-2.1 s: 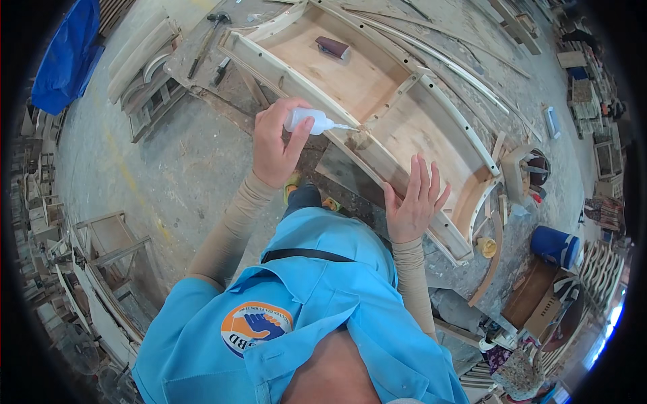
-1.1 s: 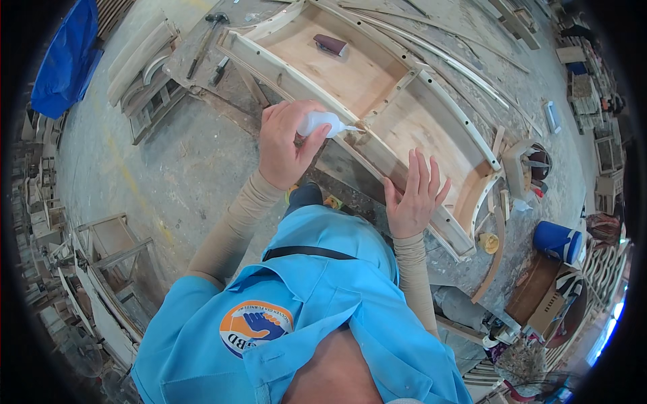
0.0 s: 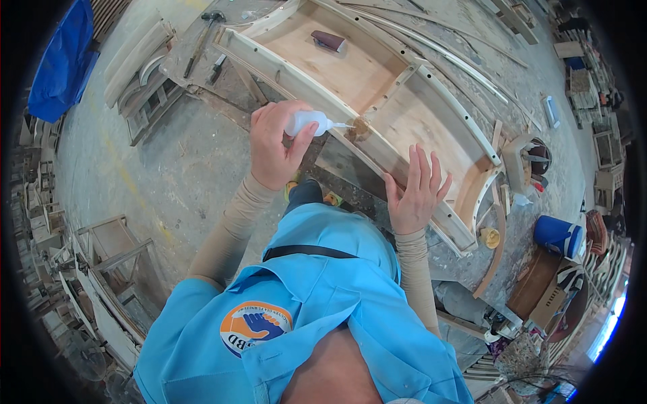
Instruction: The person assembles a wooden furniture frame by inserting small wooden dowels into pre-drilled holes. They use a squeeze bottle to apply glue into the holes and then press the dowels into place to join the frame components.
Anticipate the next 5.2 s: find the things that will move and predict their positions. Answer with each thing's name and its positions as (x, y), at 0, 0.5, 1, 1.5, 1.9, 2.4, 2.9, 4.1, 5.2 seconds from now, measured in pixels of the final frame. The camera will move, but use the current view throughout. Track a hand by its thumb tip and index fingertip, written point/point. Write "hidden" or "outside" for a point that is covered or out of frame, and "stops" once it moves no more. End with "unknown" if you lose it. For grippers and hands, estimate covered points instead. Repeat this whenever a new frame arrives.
white plastic glue squeeze bottle: (309, 123) (313, 128) (310, 125) (284, 105) (266, 91) (271, 93) (270, 99) (280, 93) (280, 91)
left hand: (311, 124)/(306, 110) (313, 128)/(309, 114) (312, 123)/(306, 112) (265, 95)/(281, 92) (242, 82)/(263, 79) (244, 84)/(266, 82) (243, 91)/(267, 89) (255, 86)/(278, 85) (253, 82)/(277, 80)

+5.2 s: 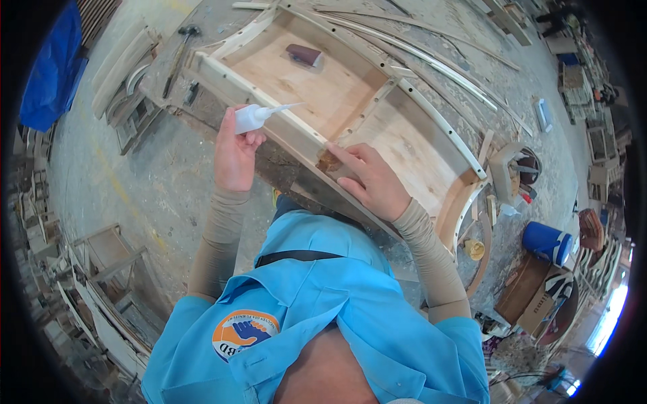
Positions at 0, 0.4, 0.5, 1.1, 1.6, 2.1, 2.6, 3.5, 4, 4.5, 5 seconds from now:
white plastic glue squeeze bottle: (251, 118) (234, 114) (230, 112) (244, 113) (246, 117) (248, 116) stops
left hand: (223, 111)/(248, 106) (213, 106)/(236, 106) (211, 105)/(235, 104) (219, 108)/(242, 108) (220, 112)/(245, 107) (222, 110)/(248, 105) stops
right hand: (343, 183)/(331, 145) (356, 162)/(360, 125) (423, 145)/(428, 125) (511, 179)/(513, 181) (512, 169)/(512, 167) (354, 157)/(353, 154) (347, 165)/(338, 151) (342, 185)/(331, 144) stops

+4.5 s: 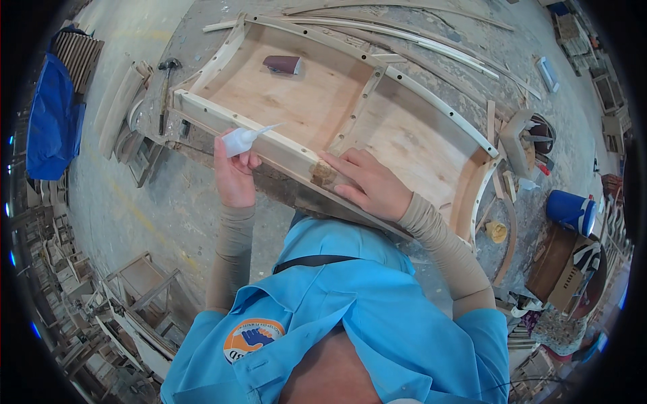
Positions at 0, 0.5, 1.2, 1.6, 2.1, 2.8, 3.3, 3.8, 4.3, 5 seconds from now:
white plastic glue squeeze bottle: (239, 141) (241, 140) (240, 141) (242, 147) (238, 159) (253, 168) (262, 171) (265, 175) (262, 174) (259, 168)
left hand: (212, 140)/(238, 128) (213, 139)/(238, 129) (213, 139)/(238, 128) (215, 145)/(236, 135) (212, 158)/(230, 144) (239, 165)/(244, 154) (250, 171)/(248, 156) (258, 176)/(250, 161) (256, 174)/(248, 160) (250, 167)/(246, 153)
right hand: (341, 192)/(325, 153) (343, 191)/(327, 152) (339, 190)/(320, 155) (337, 191)/(317, 155) (334, 191)/(317, 158) (364, 198)/(377, 150) (361, 199)/(373, 149) stops

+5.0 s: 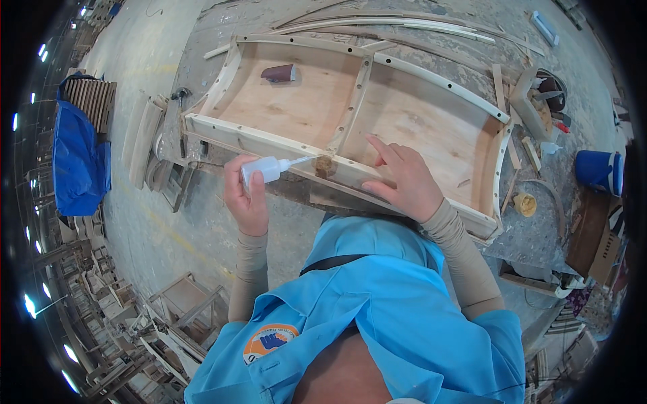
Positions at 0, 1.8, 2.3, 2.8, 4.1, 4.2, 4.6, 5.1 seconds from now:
white plastic glue squeeze bottle: (265, 170) hidden (271, 164) (271, 162) (238, 157) (238, 156) (239, 157) (245, 152)

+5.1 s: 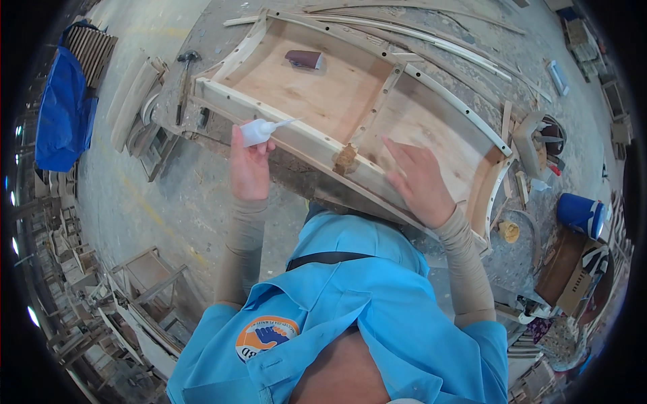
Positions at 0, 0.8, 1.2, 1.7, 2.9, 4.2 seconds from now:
white plastic glue squeeze bottle: (257, 131) (265, 149) (257, 146) (257, 147) (249, 151) (238, 126)
left hand: (231, 129)/(256, 121) (239, 149)/(262, 142) (236, 142)/(258, 143) (237, 144)/(260, 142) (227, 149)/(250, 144) (219, 115)/(242, 119)
right hand: (393, 177)/(388, 137) (516, 156)/(517, 155) (551, 157)/(552, 159) (533, 145)/(536, 149) (369, 173)/(369, 170) (365, 166)/(366, 164)

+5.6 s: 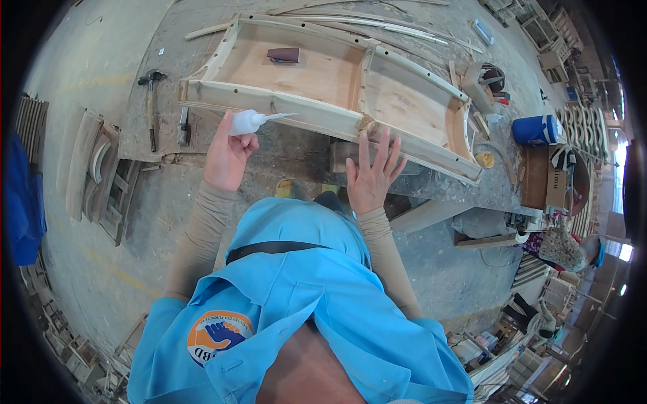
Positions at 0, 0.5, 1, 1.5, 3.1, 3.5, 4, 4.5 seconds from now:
left hand: (224, 113)/(247, 116) (226, 116)/(249, 116) (226, 115)/(249, 119) (222, 117)/(247, 119) (225, 121)/(249, 123) (225, 122)/(249, 124) (227, 115)/(253, 115) (225, 129)/(251, 126)
right hand: (348, 161)/(362, 132) (349, 147)/(363, 119) (346, 147)/(382, 123) (345, 159)/(358, 130) (353, 147)/(374, 117) (351, 145)/(367, 114) (370, 138)/(389, 109) (486, 96)/(487, 100)

